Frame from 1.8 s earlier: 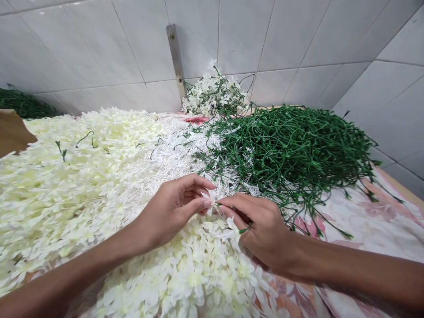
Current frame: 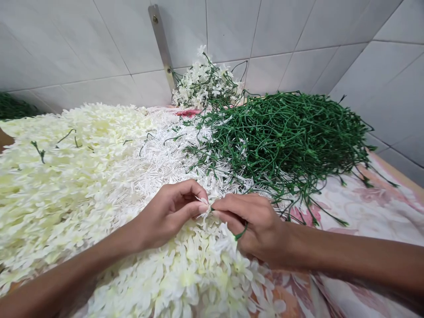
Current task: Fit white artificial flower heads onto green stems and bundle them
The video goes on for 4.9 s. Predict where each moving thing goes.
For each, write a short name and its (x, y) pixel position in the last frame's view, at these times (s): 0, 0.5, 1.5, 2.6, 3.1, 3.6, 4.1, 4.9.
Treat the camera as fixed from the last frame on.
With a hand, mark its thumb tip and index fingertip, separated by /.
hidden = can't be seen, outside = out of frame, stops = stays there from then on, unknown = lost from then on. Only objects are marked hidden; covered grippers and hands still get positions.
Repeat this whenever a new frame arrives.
green stem with white flower: (239, 234) (241, 240) (235, 222) (229, 218) (230, 213) (230, 207) (226, 203) (229, 202)
white artificial flower head: (207, 208) (208, 214) (205, 193) (208, 198) stops
left hand: (209, 204)/(205, 208) (208, 207)/(205, 212) (205, 194)/(205, 181) (203, 198)/(202, 197) (207, 199)/(209, 199) (201, 197)/(205, 200) (200, 199)/(206, 203) (204, 199)/(208, 198)
right hand: (219, 212)/(213, 218) (219, 218)/(214, 223) (218, 200)/(213, 203) (222, 202)/(217, 212) (231, 205)/(219, 213) (228, 204)/(223, 214) (221, 203)/(232, 217) (221, 203)/(227, 213)

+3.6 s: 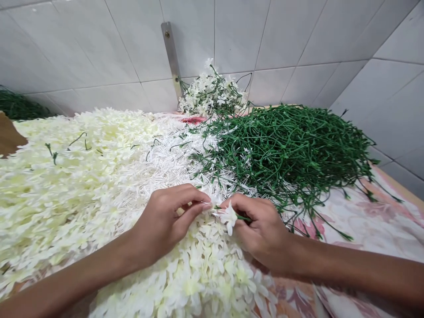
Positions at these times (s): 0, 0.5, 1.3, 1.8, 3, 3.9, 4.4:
green stem with white flower: (235, 216) (230, 212) (234, 211) (241, 200) (187, 73) hidden hidden
white artificial flower head: (214, 205) (215, 207) (213, 205) (215, 196) hidden hidden hidden
left hand: (206, 204)/(210, 208) (205, 206)/(211, 211) (209, 207)/(212, 205) (208, 205)/(210, 185) (184, 66)/(179, 68) (232, 114)/(229, 116) (237, 97)/(234, 99)
right hand: (233, 212)/(227, 223) (225, 211)/(236, 226) (225, 211)/(231, 221) (222, 201)/(225, 215) (207, 222)/(205, 209) (198, 232)/(202, 228) unknown

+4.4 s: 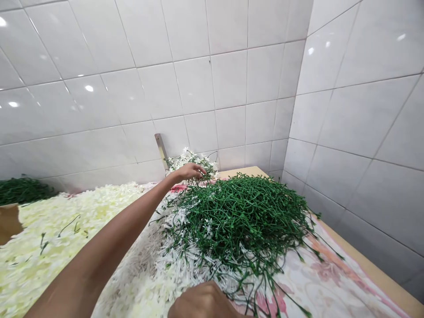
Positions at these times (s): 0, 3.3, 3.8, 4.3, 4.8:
left hand: (205, 173)/(205, 173) (134, 236)/(141, 236) (155, 261)/(155, 271) (144, 265)/(145, 268) (143, 299)/(145, 297)

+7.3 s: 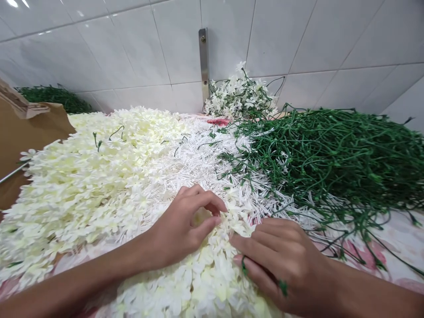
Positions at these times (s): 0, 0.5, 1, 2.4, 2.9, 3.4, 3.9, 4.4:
thin green plastic stem: (263, 272) (257, 261) (256, 263) (248, 260) (249, 263) (258, 288) (258, 267) (252, 260)
left hand: (220, 218)/(223, 217) (224, 211)/(221, 209) (228, 216)/(223, 216) (211, 217)/(225, 224) (216, 225)/(222, 222) (220, 226)/(226, 223) (219, 218)/(223, 218) (217, 212)/(219, 207)
right hand: (244, 250)/(235, 250) (241, 249)/(226, 233) (240, 250)/(231, 244) (244, 243)/(229, 239) (241, 244)/(228, 240) (249, 258)/(232, 259) (250, 254)/(221, 237) (249, 249)/(220, 220)

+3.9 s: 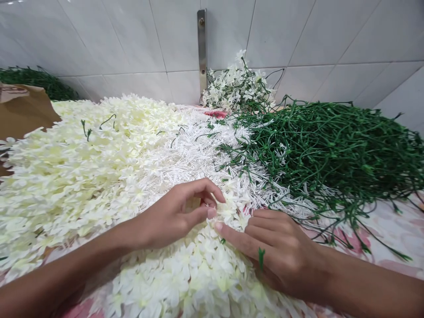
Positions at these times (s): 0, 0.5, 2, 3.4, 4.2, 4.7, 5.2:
thin green plastic stem: (255, 254) (250, 247) (263, 261) (266, 259) (264, 255) (266, 245) (268, 246)
white artificial flower head: hidden (221, 203) (252, 218) (243, 207) (242, 211) (240, 207) (238, 207)
left hand: (218, 209)/(221, 208) (216, 203)/(218, 198) (239, 212)/(248, 211) (233, 207)/(247, 198) (238, 206)/(233, 217) (238, 201)/(235, 211) (235, 197)/(237, 211)
right hand: (247, 243)/(219, 227) (247, 238)/(219, 210) (260, 220)/(255, 239) (254, 216)/(246, 212) (253, 215)/(243, 214) (250, 211)/(241, 205) (251, 210)/(244, 212)

